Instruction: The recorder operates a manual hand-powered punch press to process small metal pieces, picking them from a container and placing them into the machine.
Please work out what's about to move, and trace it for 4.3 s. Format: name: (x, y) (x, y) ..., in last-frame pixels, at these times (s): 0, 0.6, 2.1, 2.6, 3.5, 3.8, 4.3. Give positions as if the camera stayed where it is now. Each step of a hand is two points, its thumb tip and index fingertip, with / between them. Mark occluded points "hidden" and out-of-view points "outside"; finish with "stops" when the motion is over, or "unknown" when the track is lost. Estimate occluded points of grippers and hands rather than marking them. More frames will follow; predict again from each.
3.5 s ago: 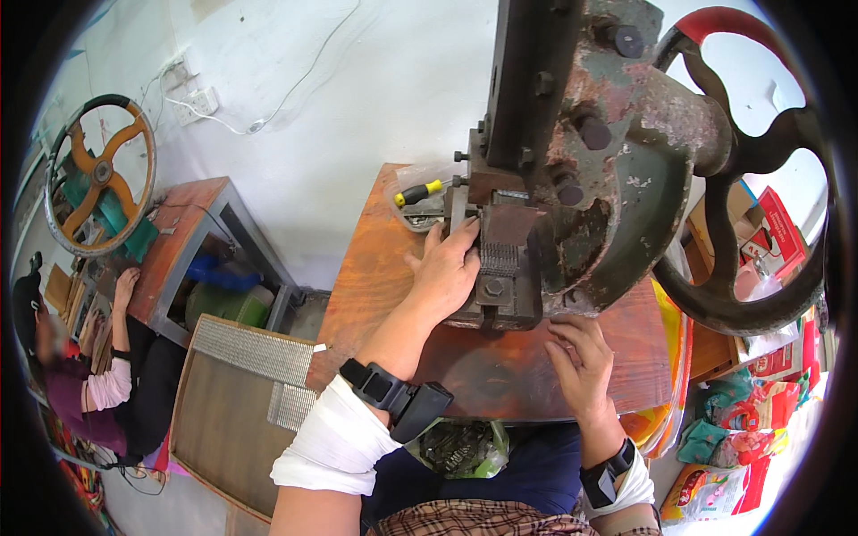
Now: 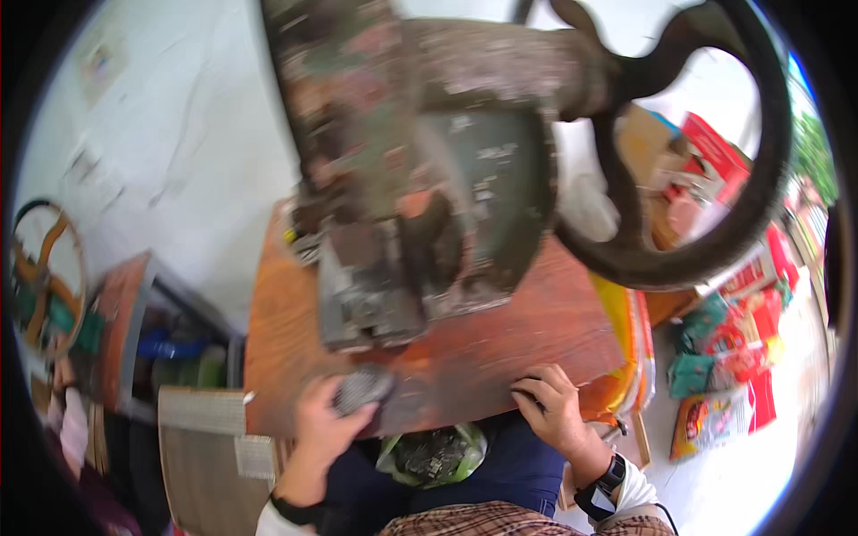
bunch of metal link strips: (362, 389) (380, 388) hidden hidden hidden hidden hidden
left hand: (369, 407)/(348, 383) (389, 410)/(347, 359) (238, 458)/(227, 454) (260, 460)/(245, 451) (263, 469)/(247, 455) (258, 468)/(238, 450) (258, 461)/(241, 449)
right hand: (511, 400)/(514, 389) (403, 416)/(388, 358) (457, 375)/(456, 357) (462, 367)/(461, 350) stops

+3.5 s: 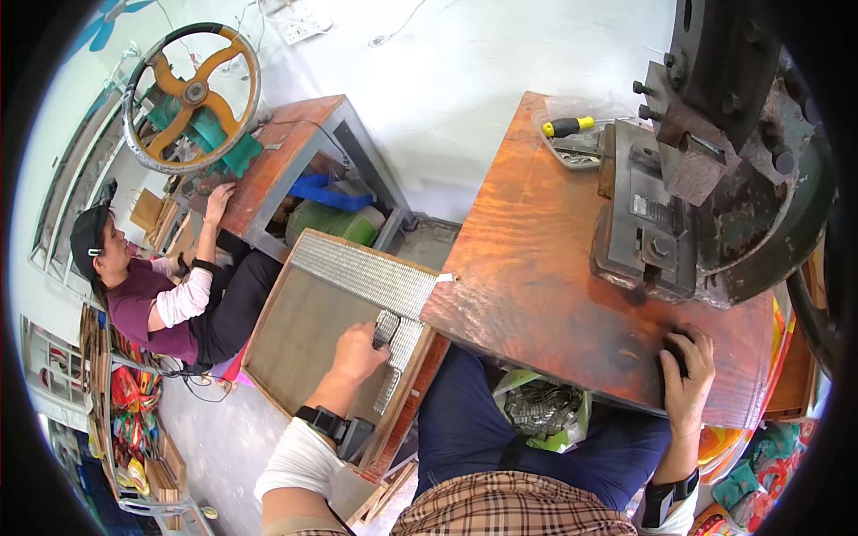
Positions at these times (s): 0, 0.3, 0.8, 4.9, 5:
bunch of metal link strips: (386, 328) (381, 325) (383, 322) (616, 177) (613, 176)
left hand: (384, 347)/(375, 326) (380, 345)/(369, 317) (384, 337)/(372, 317) (635, 205)/(609, 166) (630, 203)/(605, 170)

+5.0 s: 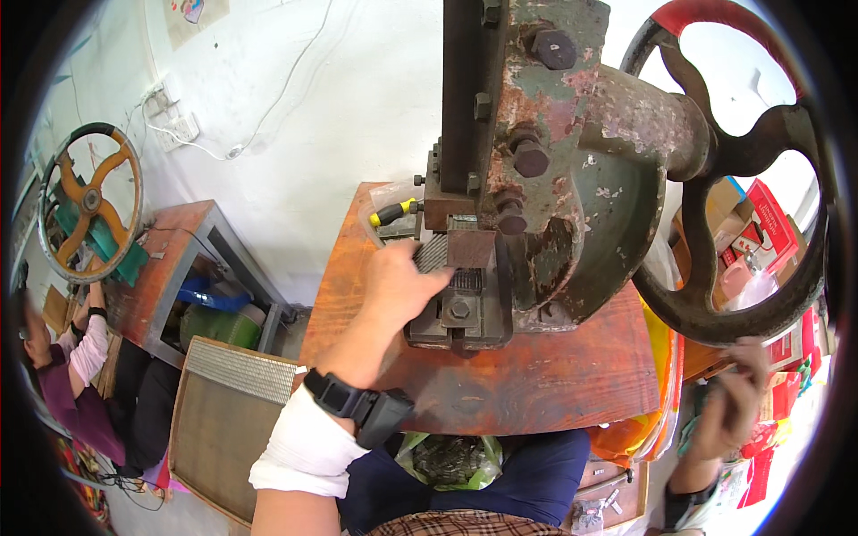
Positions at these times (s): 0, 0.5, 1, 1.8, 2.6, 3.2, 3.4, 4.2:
bunch of metal link strips: (432, 255) (448, 382) (451, 382) (433, 468) hidden hidden hidden hidden
bunch of metal link strips: hidden (296, 424) (296, 424) (296, 424) (291, 420) (271, 401) (363, 323) (469, 278)
left hand: (449, 274)/(427, 250) (442, 404)/(427, 365) (452, 402)/(434, 358) (422, 450)/(435, 457) (303, 434)/(284, 413) (280, 412)/(275, 399) (360, 337)/(353, 321) (435, 264)/(443, 250)
right hand: (720, 383)/(730, 372) (506, 432)/(507, 408) (470, 402)/(472, 357) (510, 385)/(514, 364) (523, 386)/(524, 371) (510, 390)/(514, 373) (512, 388)/(517, 373) (510, 381)/(517, 363)

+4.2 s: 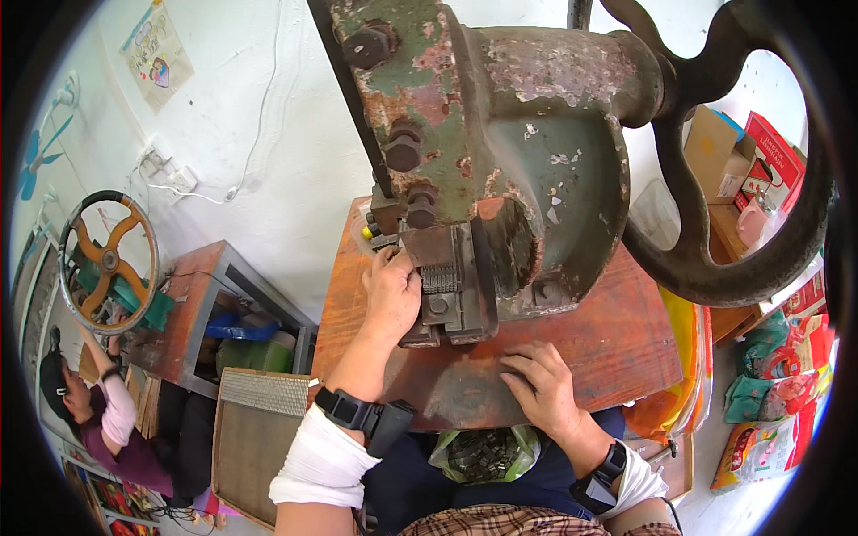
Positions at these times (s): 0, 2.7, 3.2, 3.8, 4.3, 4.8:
bunch of metal link strips: (437, 279) (436, 279) (422, 281) (404, 259) (422, 387) (428, 384)
left hand: (414, 270)/(420, 255) (427, 281)/(423, 247) (425, 300)/(429, 241) (435, 271)/(408, 253) (442, 405)/(422, 379) (445, 411)/(419, 370)

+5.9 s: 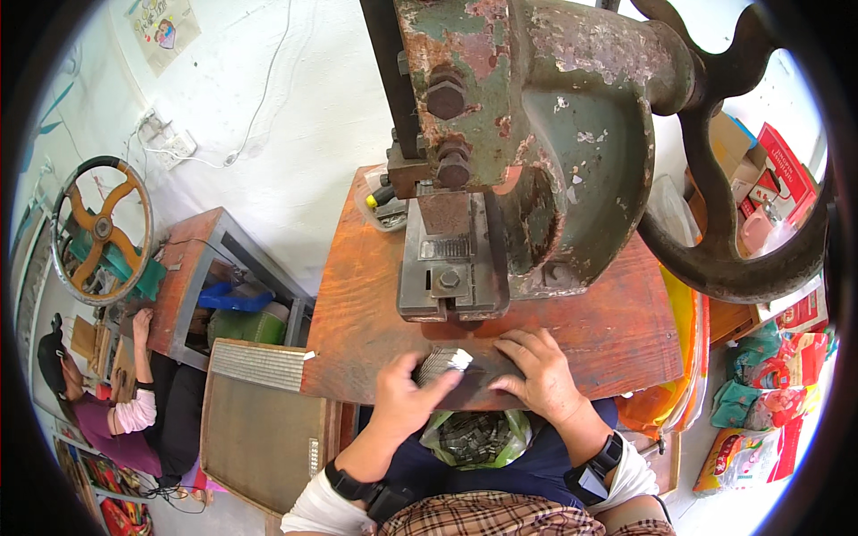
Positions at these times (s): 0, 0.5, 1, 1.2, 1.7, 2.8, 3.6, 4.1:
bunch of metal link strips: (442, 366) (428, 441) hidden hidden hidden hidden hidden hidden
left hand: (459, 375)/(434, 363) (406, 415)/(442, 427) (294, 388)/(294, 391) (234, 368)/(220, 365) (238, 358)/(226, 356) (236, 394)/(220, 378) (237, 404)/(217, 393) (238, 377)/(238, 369)
right hand: (491, 391)/(499, 342) (500, 376)/(511, 339) (520, 373)/(525, 349) (523, 368)/(529, 348) (546, 359)/(545, 343) (530, 353)/(534, 339) (525, 350)/(527, 337) (506, 365)/(509, 348)

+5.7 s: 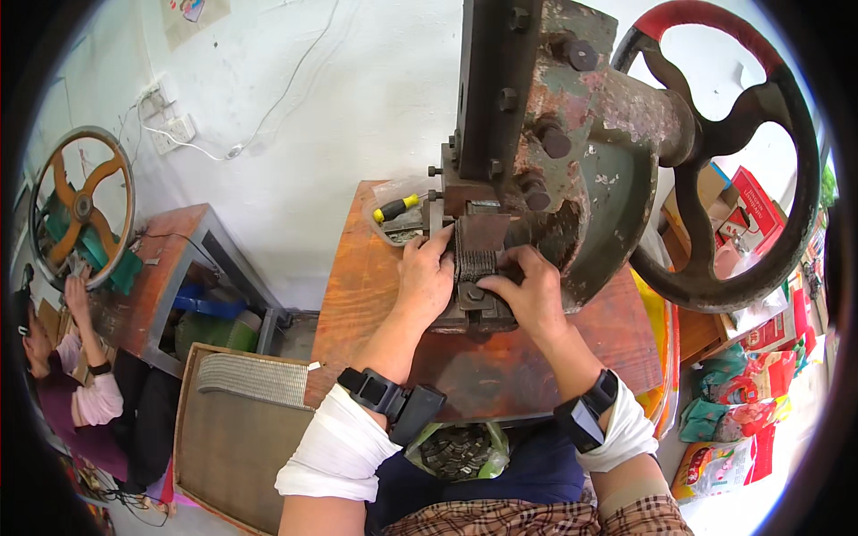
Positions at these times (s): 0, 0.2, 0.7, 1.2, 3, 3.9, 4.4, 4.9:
bunch of metal link strips: (476, 257) (471, 256) (475, 252) (476, 258) (440, 239) (422, 356) (433, 359) (382, 415)
left hand: (445, 255)/(443, 226) (446, 254)/(444, 224) (447, 262)/(447, 226) (444, 268)/(443, 234) (450, 262)/(423, 235) (426, 380)/(398, 340) (450, 369)/(420, 343) (342, 384)/(395, 399)
right hand: (487, 283)/(503, 264) (473, 279)/(500, 243) (485, 282)/(504, 248) unknown

